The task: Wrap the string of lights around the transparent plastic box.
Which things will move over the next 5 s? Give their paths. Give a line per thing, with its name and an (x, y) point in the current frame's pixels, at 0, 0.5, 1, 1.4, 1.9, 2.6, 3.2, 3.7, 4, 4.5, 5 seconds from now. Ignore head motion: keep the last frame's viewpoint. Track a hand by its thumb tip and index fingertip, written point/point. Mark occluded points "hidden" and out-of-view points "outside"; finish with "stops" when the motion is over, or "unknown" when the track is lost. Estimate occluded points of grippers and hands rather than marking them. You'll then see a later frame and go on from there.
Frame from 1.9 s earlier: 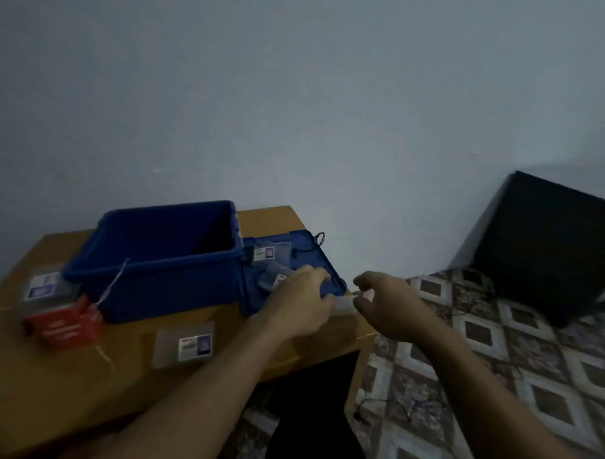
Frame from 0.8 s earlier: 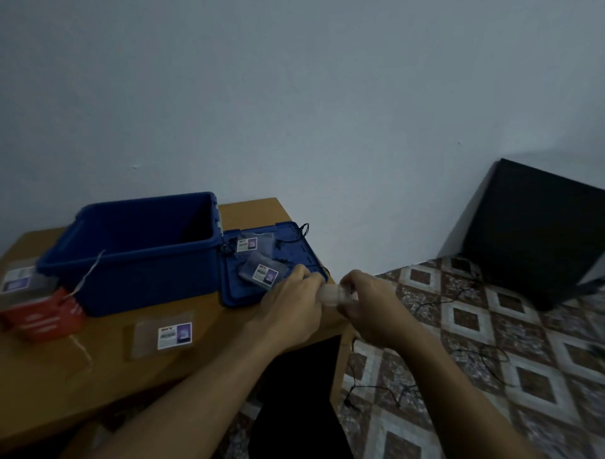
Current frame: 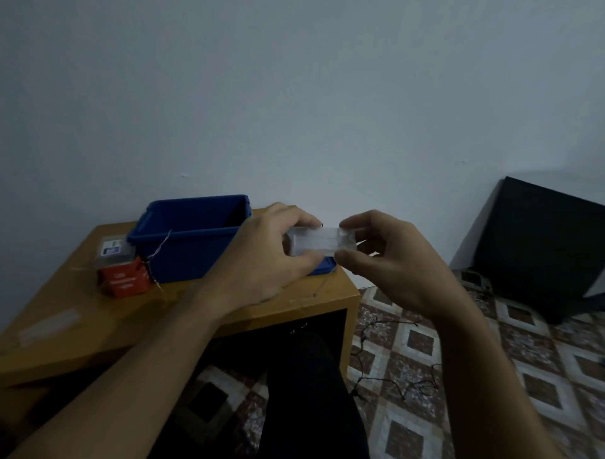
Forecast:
small transparent plastic battery box: (320, 240) (321, 249) (328, 257) (311, 282) (326, 261) (318, 251) (330, 245) (319, 258) (312, 292) (339, 259) (324, 243)
thin wire string of lights: (302, 324) (296, 327) (282, 338) (314, 255) (334, 263) (329, 271) (327, 275) (323, 292) (326, 309) (334, 261) (331, 259)
left hand: (324, 250)/(322, 220) (324, 262)/(319, 208) (302, 271)/(304, 284) (308, 231)/(302, 253) (325, 272)/(325, 291) (318, 273)/(328, 269) (314, 278)/(314, 300) (318, 270)/(303, 297) (325, 257)/(293, 280) (333, 251)/(336, 274) (316, 260)/(323, 254)
right hand: (338, 249)/(341, 224) (345, 247)/(342, 243) (348, 258)/(344, 252) (330, 275)/(330, 265) (344, 260)/(342, 250) (338, 260)/(323, 260) (347, 252)/(331, 260) (340, 267)/(326, 266) (333, 291)/(325, 290) (329, 264)/(335, 256) (340, 252)/(335, 233)

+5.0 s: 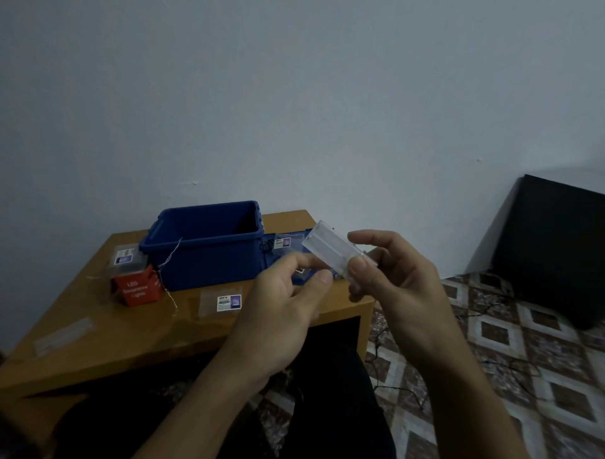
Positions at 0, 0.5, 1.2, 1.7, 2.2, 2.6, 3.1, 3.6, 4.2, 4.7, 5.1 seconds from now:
small transparent plastic battery box: (337, 252) (334, 254) (344, 252) (316, 308) (341, 267) (334, 256) (334, 251) (334, 253) (344, 250) (322, 312) (321, 310)
thin wire string of lights: (344, 268) (341, 270) (348, 271) (333, 318) (339, 274) (340, 262) (341, 261) (342, 262) (352, 262) (336, 319) (328, 312)
left hand: (328, 269)/(335, 262) (325, 279)/(336, 264) (323, 288)/(327, 310) (335, 255)/(315, 283) (330, 268)/(339, 280) (329, 268)/(333, 283) (324, 269)/(336, 256) (326, 277)/(337, 261) (325, 282)/(328, 306) (337, 277)/(323, 299) (324, 261)/(319, 291)
right hand: (353, 260)/(347, 241) (355, 262)/(344, 248) (361, 262)/(352, 252) (340, 306)/(328, 298) (346, 273)/(344, 259) (350, 264)/(340, 238) (353, 260)/(343, 237) (357, 260)/(346, 247) (360, 256)/(352, 246) (344, 311)/(329, 299) (333, 302)/(326, 296)

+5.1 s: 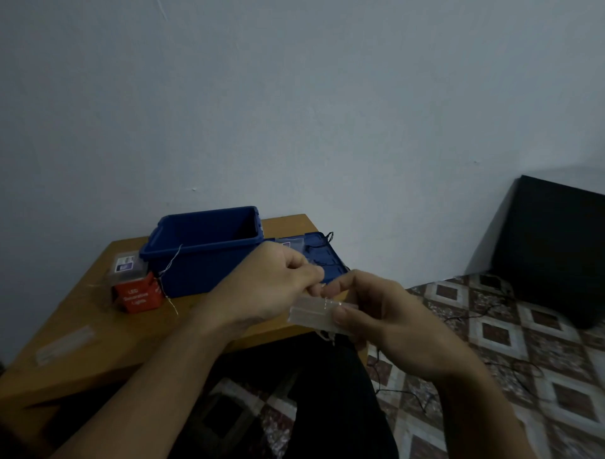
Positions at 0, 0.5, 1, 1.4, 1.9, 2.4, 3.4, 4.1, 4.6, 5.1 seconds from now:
small transparent plastic battery box: (321, 315) (333, 261) (331, 254) (332, 261) (333, 259) (339, 259) (321, 299) (339, 252) (333, 252) (333, 254)
thin wire string of lights: (328, 317) (339, 263) (338, 259) (337, 265) (339, 264) (345, 265) (327, 296) (345, 254) (340, 256) (338, 257)
left hand: (324, 266)/(319, 296) (327, 267)/(337, 283) (325, 266)/(336, 260) (321, 276)/(333, 272) (324, 274)/(339, 266) (319, 283)/(329, 298) (333, 243)/(318, 267) (320, 260)/(320, 263) (314, 266)/(319, 248) (312, 262)/(322, 254)
right hand: (333, 307)/(326, 300) (344, 267)/(342, 252) (352, 262)/(341, 237) (351, 265)/(341, 251) (354, 260)/(342, 250) (362, 263)/(348, 250) (336, 288)/(326, 283) (357, 259)/(353, 230) (353, 260)/(341, 241) (352, 259)/(339, 240)

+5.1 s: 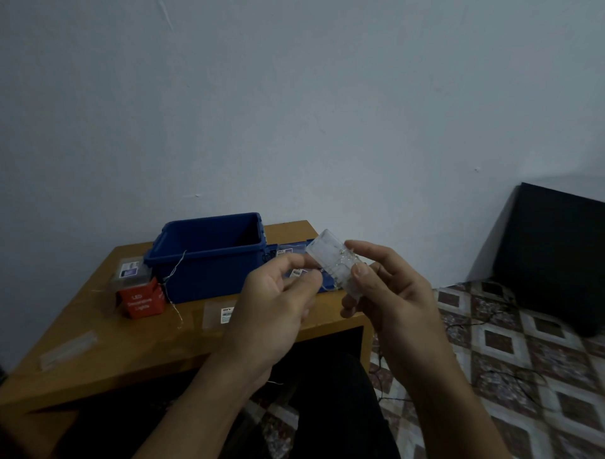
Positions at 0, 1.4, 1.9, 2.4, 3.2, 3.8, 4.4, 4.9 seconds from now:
small transparent plastic battery box: (337, 261) (324, 304) (330, 293) (337, 271) (331, 274) (331, 280) (333, 277) (321, 304)
thin wire string of lights: (342, 264) (335, 305) (334, 295) (340, 273) (337, 277) (336, 282) (339, 279) (326, 306)
left hand: (316, 269)/(326, 261) (314, 272)/(303, 294) (321, 258)/(323, 275) (321, 275)/(323, 282) (314, 283)/(323, 290) (314, 290)/(323, 295) (311, 288)/(319, 286) (304, 292)/(304, 304)
right hand: (356, 266)/(342, 248) (348, 299)/(326, 286) (343, 293)/(329, 277) (347, 274)/(339, 257) (350, 278)/(334, 255) (350, 284)/(334, 264) (354, 282)/(333, 263) (347, 308)/(316, 289)

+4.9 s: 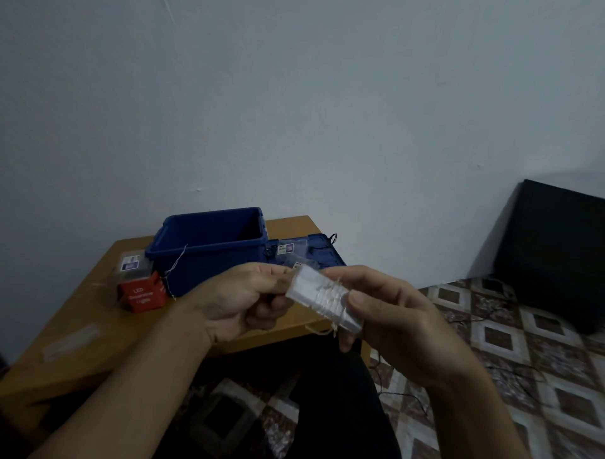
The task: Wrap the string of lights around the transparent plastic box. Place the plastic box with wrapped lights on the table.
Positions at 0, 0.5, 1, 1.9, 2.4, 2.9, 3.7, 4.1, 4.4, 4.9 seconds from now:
small transparent plastic battery box: (323, 298) (305, 321) (315, 288) (320, 274) (315, 286) (316, 312) (263, 344) (247, 342) (250, 312) (252, 301)
thin wire string of lights: (328, 300) (308, 316) (314, 291) (325, 277) (316, 286) (314, 314) (261, 349) (245, 345) (250, 315) (251, 304)
clear plastic case with purple label: (212, 305) (212, 305) (212, 305) (212, 305) (212, 305) (212, 305) (212, 305) (212, 305) (212, 305) (219, 290)
left hand: (306, 286)/(306, 298) (316, 269)/(295, 294) (294, 271)/(297, 291) (305, 265)/(293, 262) (298, 266)/(302, 286) (306, 285)/(303, 303) (255, 320)/(256, 335) (216, 310)/(229, 320) (213, 283)/(204, 280) (219, 288)/(215, 284)
right hand: (350, 302)/(318, 282) (319, 320)/(302, 300) (324, 296)/(311, 268) (341, 280)/(324, 257) (337, 286)/(312, 271) (315, 287)/(312, 296) (259, 329)/(258, 332) (244, 327)/(245, 332) (248, 297)/(248, 301) (250, 288)/(251, 295)

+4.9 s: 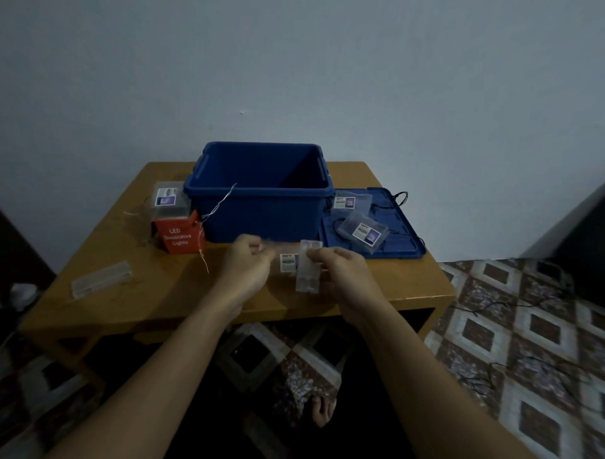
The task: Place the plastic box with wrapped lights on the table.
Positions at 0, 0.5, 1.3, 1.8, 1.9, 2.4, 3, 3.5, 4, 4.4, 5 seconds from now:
small transparent plastic battery box: (309, 266) (311, 265) (300, 221) (294, 237) (291, 238) (282, 247) (285, 257) hidden hidden hidden hidden
thin wire string of lights: (308, 270) (308, 269) (296, 222) (294, 240) (292, 241) hidden hidden hidden hidden hidden hidden
clear plastic case with purple label: (285, 259) (282, 241) (279, 244) (278, 242) (279, 242) (278, 244) (282, 241) (280, 241) stops
left hand: (271, 245)/(264, 237) (263, 240)/(267, 227) (271, 253)/(272, 232) (275, 254)/(272, 227) (275, 254)/(271, 227) (273, 258)/(275, 229) (274, 261)/(279, 250) (273, 255)/(278, 254) (273, 254)/(277, 254) (272, 255)/(280, 256) (272, 251)/(280, 247)
right hand: (310, 252)/(308, 258) (309, 250)/(314, 258) (304, 217)/(300, 214) (298, 234)/(297, 228) (295, 235)/(293, 231) (279, 243)/(281, 237) (290, 256)/(288, 249) (293, 252)/(294, 248) (293, 257)/(299, 252) (293, 256)/(296, 256) (296, 247)/(296, 239)

